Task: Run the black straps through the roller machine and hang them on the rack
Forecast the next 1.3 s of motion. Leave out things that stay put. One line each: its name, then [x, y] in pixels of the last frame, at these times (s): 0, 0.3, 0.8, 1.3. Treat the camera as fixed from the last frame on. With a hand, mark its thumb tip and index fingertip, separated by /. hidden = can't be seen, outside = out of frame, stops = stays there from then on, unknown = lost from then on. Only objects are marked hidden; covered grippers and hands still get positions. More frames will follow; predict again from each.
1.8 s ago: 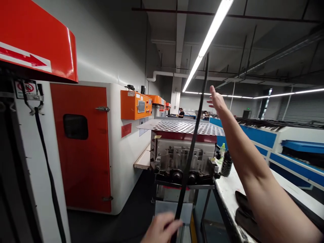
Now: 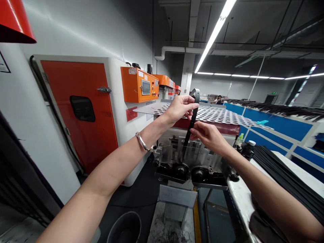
black strap: [195, 113] [199, 118] [199, 129] [198, 138]
left hand: [200, 106]/[197, 105] [202, 115]/[198, 117] [187, 146]/[185, 143] [166, 227]/[168, 229]
right hand: [191, 131]/[195, 136] [196, 139]/[199, 143] [196, 197]/[199, 203] [188, 192]/[188, 191]

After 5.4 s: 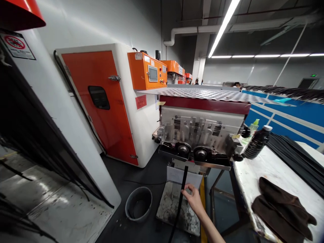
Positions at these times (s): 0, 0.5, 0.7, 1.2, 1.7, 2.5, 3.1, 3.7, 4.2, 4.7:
black strap: [180, 202] [103, 209] hidden outside outside outside hidden hidden hidden hidden
right hand: [182, 189]/[184, 191] [99, 199]/[108, 181] unknown

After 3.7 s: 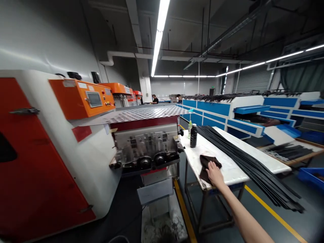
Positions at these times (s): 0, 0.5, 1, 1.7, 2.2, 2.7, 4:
black strap: hidden hidden [240, 154] [211, 144] [185, 146] [138, 150] [137, 106]
right hand: [208, 167]/[206, 163] [238, 155]/[238, 154] [233, 152]/[236, 152] [215, 125]/[215, 125] unknown

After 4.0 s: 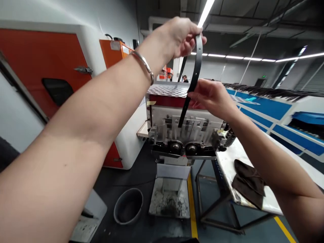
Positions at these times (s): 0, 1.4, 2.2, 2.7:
black strap: [196, 71] [191, 83] [190, 106] [190, 117]
left hand: [201, 33]/[203, 40] [200, 55]/[194, 61] [183, 111]/[180, 113] [163, 195]/[163, 195]
right hand: [189, 96]/[189, 96] [187, 105]/[191, 110] [186, 172]/[188, 175] [182, 167]/[182, 166]

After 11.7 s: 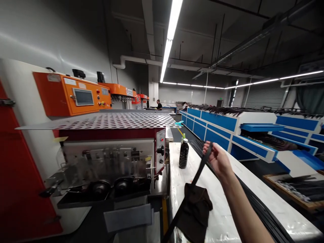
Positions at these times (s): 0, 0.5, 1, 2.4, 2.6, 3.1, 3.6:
black strap: [197, 175] hidden hidden [93, 153] [95, 150] [83, 141] [89, 148]

